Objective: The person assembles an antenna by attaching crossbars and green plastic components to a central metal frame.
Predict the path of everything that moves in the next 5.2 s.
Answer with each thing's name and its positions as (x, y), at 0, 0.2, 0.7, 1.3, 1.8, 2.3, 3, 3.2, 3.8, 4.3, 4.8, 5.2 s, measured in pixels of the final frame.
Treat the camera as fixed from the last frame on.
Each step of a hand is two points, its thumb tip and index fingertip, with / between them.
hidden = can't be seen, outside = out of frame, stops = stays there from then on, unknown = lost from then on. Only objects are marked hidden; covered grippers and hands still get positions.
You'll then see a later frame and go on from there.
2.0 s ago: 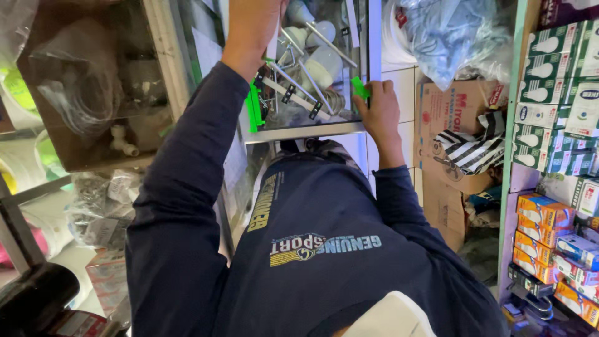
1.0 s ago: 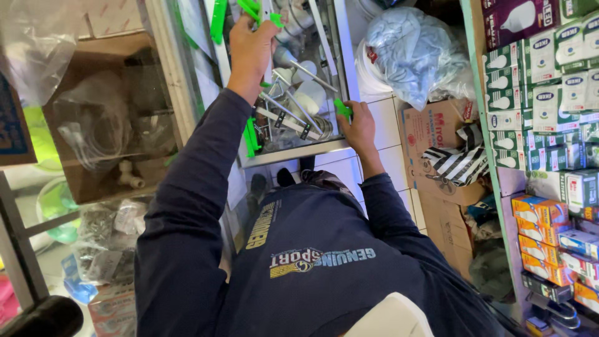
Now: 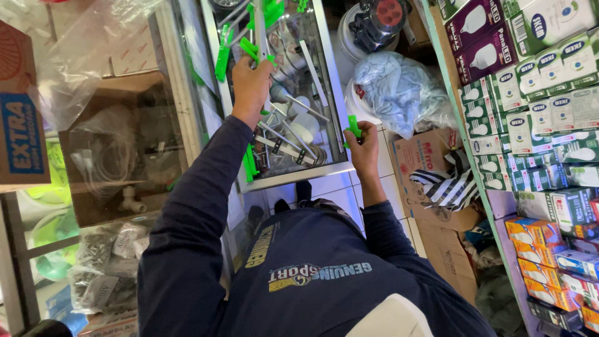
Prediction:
antenna frame with green box and metal loop: (261, 28) (257, 28) (258, 20) (290, 8) (305, 53) (313, 60) (315, 58) (316, 55) (311, 51) stops
green plastic angled bracket: (353, 128) (352, 129) (352, 128) (353, 123) (371, 117) (346, 89) (348, 84) (341, 86) (326, 87) (313, 79) (301, 74) (300, 73)
left hand: (269, 63)/(267, 64) (267, 64)/(265, 66) (267, 64)/(263, 66) (286, 70)/(285, 63) (296, 88)/(307, 70) (303, 98)/(312, 79) (305, 96)/(309, 87) (307, 98)/(309, 86) (304, 97)/(304, 89) (304, 96)/(307, 81) (297, 94)/(305, 82) (304, 91)/(307, 78)
right hand: (346, 132)/(356, 125) (346, 131)/(355, 125) (345, 131)/(354, 124) (346, 127)/(356, 117) (366, 120)/(373, 110) (342, 93)/(355, 73) (349, 85)/(358, 70) (344, 89)/(357, 68) (339, 83)/(346, 74) (329, 80)/(331, 77) (314, 81)/(319, 79) (309, 79)/(318, 77)

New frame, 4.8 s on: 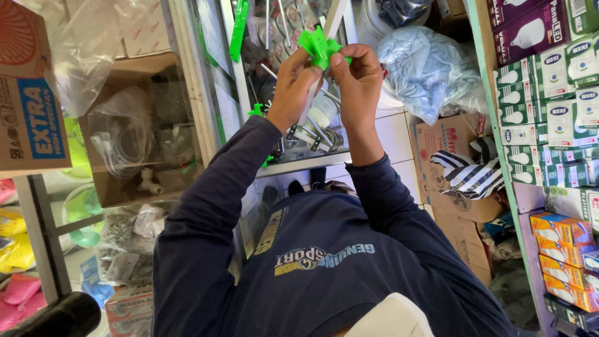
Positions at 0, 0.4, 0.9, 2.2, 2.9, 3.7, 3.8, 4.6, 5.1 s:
antenna frame with green box and metal loop: (335, 17) (334, 17) (340, 19) (363, 2) (343, 29) (342, 15) (337, 13) (343, 15) (332, 15)
green plastic angled bracket: (323, 49) (322, 47) (322, 52) (327, 54) (321, 55) (321, 56) (318, 54) (317, 65) (309, 60)
left hand: (317, 71)/(326, 57) (325, 68)/(329, 53) (328, 73)/(332, 60) (333, 72)/(330, 58) (327, 74)/(323, 55) (318, 69)/(321, 64) (314, 67)/(317, 66) (314, 81)/(318, 73) (311, 76)/(312, 68)
right hand: (337, 56)/(343, 54) (331, 55)/(342, 52) (333, 61)/(340, 42) (341, 60)/(338, 53) (336, 63)/(328, 45) (345, 61)/(332, 72) (349, 58)/(330, 75) (341, 71)/(325, 73) (320, 74)/(323, 56)

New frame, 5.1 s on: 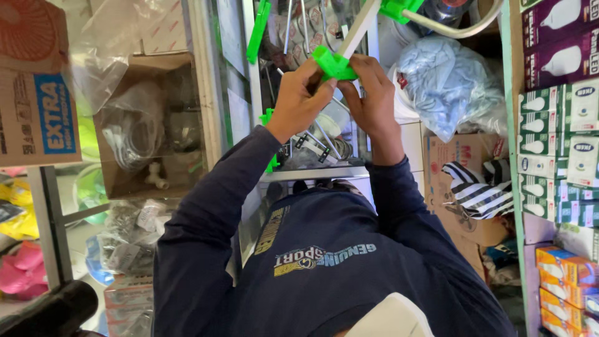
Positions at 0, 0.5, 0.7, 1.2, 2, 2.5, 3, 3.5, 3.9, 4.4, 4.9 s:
antenna frame with green box and metal loop: (363, 21) (352, 22) (348, 20) (361, 17) (351, 16) (350, 19) (349, 22) hidden hidden hidden hidden
green plastic angled bracket: (333, 65) (329, 57) (330, 55) (334, 58) (328, 43) (325, 46) (326, 46) hidden hidden hidden hidden
metal crossbar with black clips: (353, 31) (353, 31) (353, 31) (353, 31) (353, 31) (353, 31) (353, 31) (353, 31) (353, 31) (353, 31) (351, 84)
left hand: (334, 81)/(335, 73) (329, 73)/(331, 68) (328, 68)/(332, 62) (333, 71)/(338, 63) (324, 63)/(326, 79) (323, 66)/(325, 69) (324, 67)/(324, 70) (305, 60)/(309, 75) (300, 90)/(298, 89) (301, 91)/(296, 90) (309, 82)/(305, 88)
right hand: (343, 79)/(348, 62) (339, 73)/(345, 59) (337, 72)/(351, 47) (349, 37)/(339, 37) (346, 40)/(339, 44) (338, 43)/(336, 43) (332, 49)/(332, 44) (374, 57)/(369, 59) (347, 122)/(348, 114) (318, 131)/(318, 122) (349, 90)/(360, 80)

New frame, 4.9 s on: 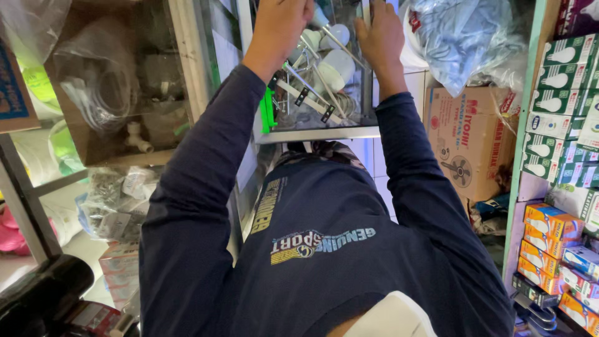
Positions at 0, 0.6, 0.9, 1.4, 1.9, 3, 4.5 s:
green plastic angled bracket: hidden hidden outside outside (339, 5) (324, 46) (329, 49)
metal crossbar with black clips: (366, 11) (462, 19) outside outside outside outside outside
left hand: (312, 8)/(306, 16) outside outside outside (318, 23)/(338, 51) (316, 63)/(323, 88) (322, 65)/(335, 87)
right hand: (358, 20)/(373, 6) (431, 26)/(435, 16) outside outside outside (474, 0)/outside outside

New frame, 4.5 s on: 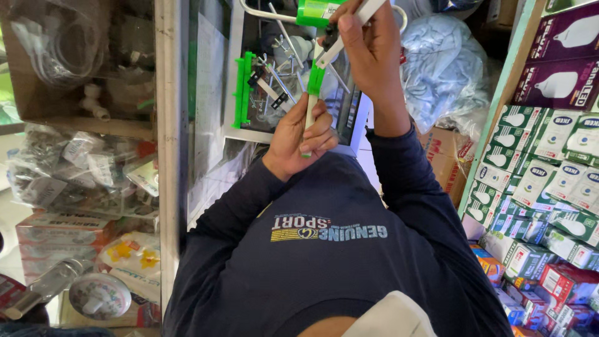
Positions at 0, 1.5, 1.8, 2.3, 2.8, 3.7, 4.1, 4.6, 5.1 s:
green plastic angled bracket: (315, 80) (309, 78) (304, 75) (309, 77) (314, 80) stops
metal crossbar with black clips: (358, 21) (346, 22) (359, 22) (357, 21) (354, 27) (352, 29) (356, 30) (347, 27) (357, 28)
left hand: (306, 92)/(314, 115) (314, 92)/(308, 59) (310, 88)/(312, 77) (312, 86)/(317, 69) (315, 89)/(318, 70) (319, 91)/(319, 70) (319, 91)/(320, 71) (321, 93)/(321, 77) (320, 91)/(317, 74)
right hand: (347, 17)/(348, 10) (324, 38)/(326, 27) (345, 24)/(340, 21) (349, 24)/(343, 15) (328, 47)/(338, 26) (329, 52)/(338, 30) (322, 67)/(341, 33) (321, 66)/(328, 39) (324, 68)/(334, 44)

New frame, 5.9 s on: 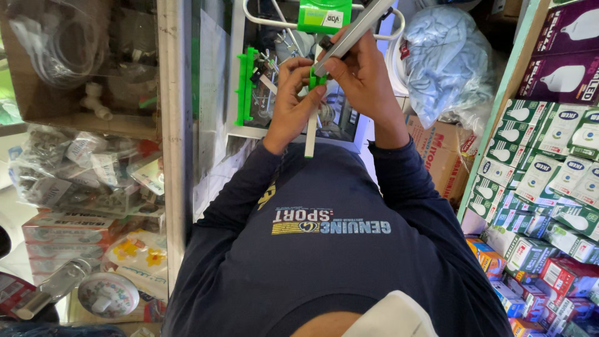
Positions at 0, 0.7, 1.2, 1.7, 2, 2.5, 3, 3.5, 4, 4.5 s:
antenna frame with green box and metal loop: (324, 19) (324, 18) (325, 18) (325, 18) (326, 18) (327, 17) (324, 12) (327, 1) (332, 2) (332, 1)
green plastic angled bracket: (317, 79) (318, 76) (318, 76) (318, 77) (320, 81) (320, 80) (318, 78) (322, 67) (327, 69) (328, 67)
metal crossbar with black clips: (363, 23) (372, 25) (375, 27) (364, 22) (363, 14) (377, 15) (377, 9) (385, 4) outside (387, 5)
left hand: (323, 88)/(323, 73) (319, 84)/(321, 70) (320, 84)/(321, 72) (321, 86)/(320, 70) (322, 89)/(324, 74) (322, 87)/(324, 73) (320, 84)/(322, 70) (322, 77)/(322, 56) (328, 78)/(329, 58) (328, 77)/(328, 57)
right hand: (328, 63)/(338, 39) (331, 64)/(339, 43) (334, 65)/(342, 43) (326, 68)/(338, 41) (326, 69)/(338, 43) (330, 69)/(333, 39) (328, 69)/(328, 40) (336, 53)/(341, 20) (335, 53)/(334, 22) (341, 48)/(345, 17)

